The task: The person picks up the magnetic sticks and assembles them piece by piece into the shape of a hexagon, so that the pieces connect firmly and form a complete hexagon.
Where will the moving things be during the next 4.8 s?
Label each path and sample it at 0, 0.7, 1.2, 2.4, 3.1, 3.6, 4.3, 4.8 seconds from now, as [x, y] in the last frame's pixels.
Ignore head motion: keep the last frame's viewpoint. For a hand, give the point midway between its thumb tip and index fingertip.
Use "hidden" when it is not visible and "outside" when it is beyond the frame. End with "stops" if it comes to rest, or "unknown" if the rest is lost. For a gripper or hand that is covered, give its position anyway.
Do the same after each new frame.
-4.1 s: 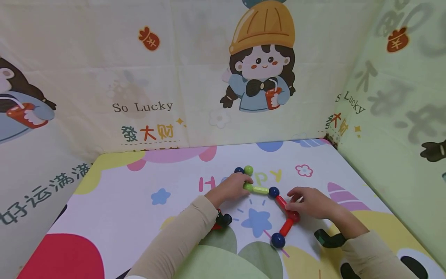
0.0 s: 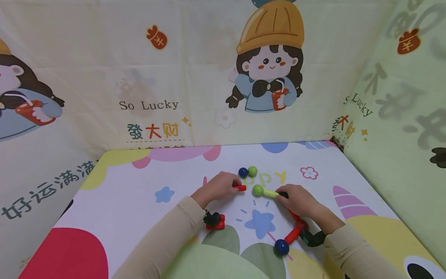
red magnetic stick: [240, 188] [247, 188] stops
green magnetic ball: [252, 171] [252, 171] [252, 171] [252, 171] [253, 170] [254, 170] [241, 174] [233, 185]
left hand: [240, 191] [247, 190] [252, 191] [246, 174] [254, 171] [256, 171] [242, 175] [236, 186]
right hand: [277, 199] [277, 199] [281, 200] [262, 191] stops

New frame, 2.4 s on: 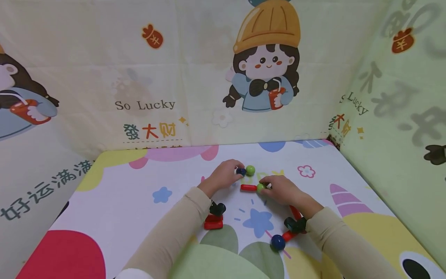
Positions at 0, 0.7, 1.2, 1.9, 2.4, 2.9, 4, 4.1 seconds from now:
red magnetic stick: [248, 188] [248, 187] [248, 188] [249, 187] [248, 187] [249, 188] [256, 187] [257, 187]
green magnetic ball: [250, 170] [251, 169] [252, 169] [239, 173] [232, 184] [236, 187] [242, 187] [243, 187]
left hand: [244, 174] [251, 170] [254, 170] [240, 175] [234, 185] [238, 187] [238, 180] [239, 178]
right hand: [260, 190] [260, 190] [260, 190] [260, 190] [260, 190] [260, 190] [267, 191] [269, 191]

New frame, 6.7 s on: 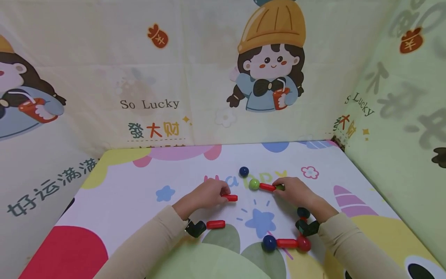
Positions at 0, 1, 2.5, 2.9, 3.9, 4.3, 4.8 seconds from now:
red magnetic stick: [230, 198] [244, 183] [243, 184] [244, 184] [244, 185] [246, 185] [247, 187]
dark blue magnetic ball: [243, 171] [243, 171] [233, 176] [228, 180] [230, 183] [232, 185] [236, 192]
left hand: [228, 202] [242, 186] [236, 175] [231, 183] [233, 186] [236, 190] [239, 196]
right hand: [274, 192] [274, 192] [275, 193] [276, 193] [276, 193] [277, 193] [283, 194]

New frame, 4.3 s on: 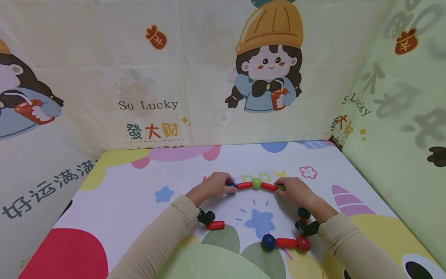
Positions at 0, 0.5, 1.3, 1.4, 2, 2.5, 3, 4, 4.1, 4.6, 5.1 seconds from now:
magnetic stick and ball assembly: [303, 212] [302, 212] [290, 207] stops
red magnetic stick: [269, 186] [269, 186] [260, 181] stops
red magnetic stick: [215, 226] [215, 226] [215, 226] [215, 226] [215, 226] [217, 222] [217, 223] [226, 206] stops
green magnetic ball: [256, 184] [257, 182] [248, 177] stops
left hand: [235, 190] [238, 197] [230, 195] [230, 195] [218, 215] [221, 224] [220, 228] [229, 209] [229, 208] [229, 205] [234, 195]

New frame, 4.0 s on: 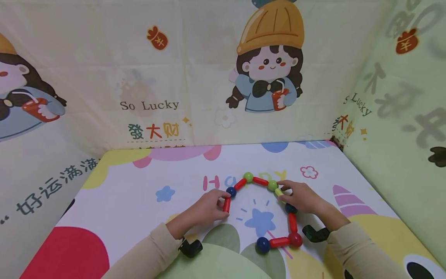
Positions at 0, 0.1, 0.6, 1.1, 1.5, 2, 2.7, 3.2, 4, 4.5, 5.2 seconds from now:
magnetic stick and ball assembly: [290, 208] [290, 208] [290, 208] [289, 208] [289, 209] [273, 213] [271, 214] [270, 214] [266, 212] [256, 205] [259, 201]
red magnetic stick: [260, 181] [260, 181] [261, 182] [260, 182] [260, 183] [259, 185] [259, 187] [260, 188] [257, 185] [249, 181] [252, 177]
red magnetic stick: [240, 184] [240, 185] [240, 185] [240, 185] [241, 188] [243, 195] [245, 198] [246, 200] [243, 198] [235, 191] [238, 187]
red magnetic stick: [226, 205] [227, 205] [229, 205] [228, 206] [235, 211] [243, 223] [250, 228] [253, 229] [251, 226] [240, 218] [242, 212]
green magnetic ball: [248, 177] [248, 178] [248, 178] [247, 178] [247, 179] [246, 185] [246, 188] [247, 189] [244, 188] [237, 181] [240, 179]
dark blue magnetic ball: [231, 192] [231, 192] [231, 192] [231, 192] [234, 197] [240, 207] [243, 212] [245, 214] [242, 212] [233, 203] [234, 198]
left hand: [230, 209] [230, 208] [230, 205] [234, 194] [236, 200] [241, 211] [245, 216] [247, 218] [246, 216] [237, 208] [238, 202]
right hand: [279, 194] [279, 194] [279, 194] [279, 195] [280, 195] [279, 195] [279, 195] [279, 195] [284, 204] [275, 200] [280, 197]

